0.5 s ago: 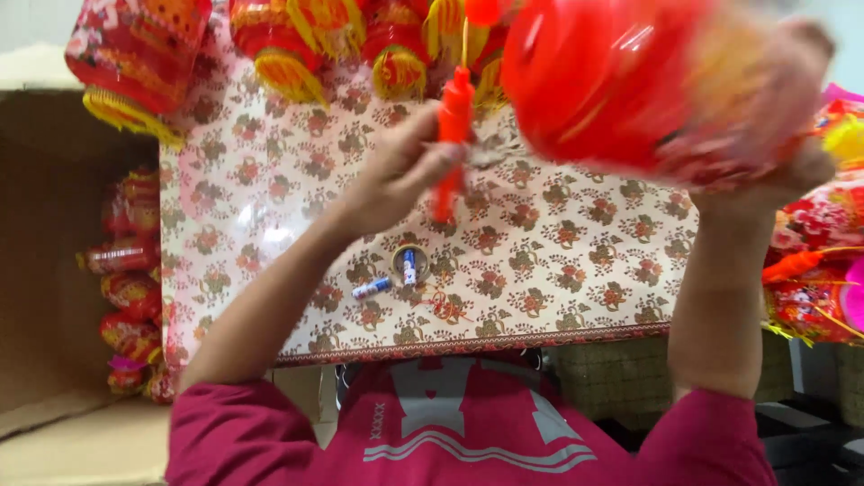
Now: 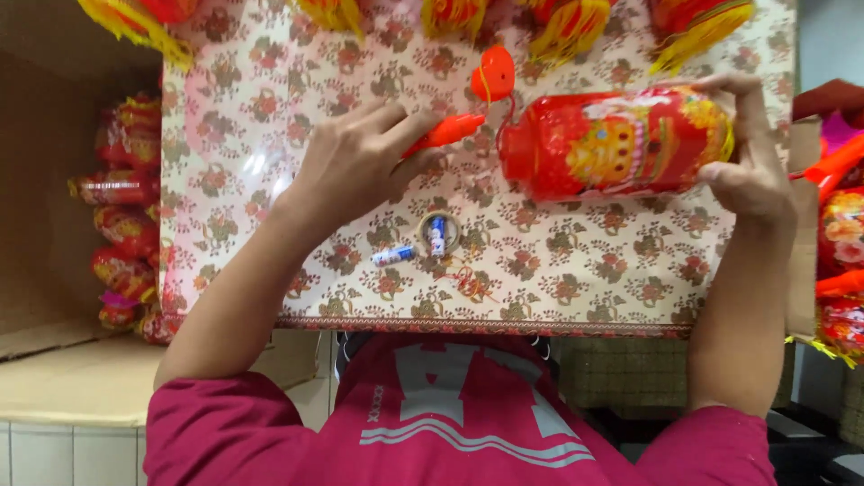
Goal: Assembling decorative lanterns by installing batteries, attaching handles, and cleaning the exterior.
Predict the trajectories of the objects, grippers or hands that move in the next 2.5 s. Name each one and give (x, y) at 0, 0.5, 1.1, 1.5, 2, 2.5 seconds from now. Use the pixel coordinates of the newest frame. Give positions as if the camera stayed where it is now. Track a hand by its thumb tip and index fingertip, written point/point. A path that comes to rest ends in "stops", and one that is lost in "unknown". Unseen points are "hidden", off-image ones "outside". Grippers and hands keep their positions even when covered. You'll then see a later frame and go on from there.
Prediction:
red patterned lantern: (618, 143) (594, 176) (616, 191) (628, 163) (643, 161) (643, 161)
orange-red plastic lantern handle: (432, 135) (443, 148) (459, 183) (463, 173) (476, 176) (476, 182)
left hand: (438, 149)/(439, 117) (448, 161)/(449, 130) (455, 183)/(448, 177) (465, 176)/(453, 151) (471, 189)/(452, 161) (479, 233)/(466, 169)
right hand: (701, 167)/(709, 92) (637, 139)/(628, 102) (488, 151)/(485, 156) (481, 157)/(490, 152) (508, 154)/(499, 158) (475, 175)/(495, 160)

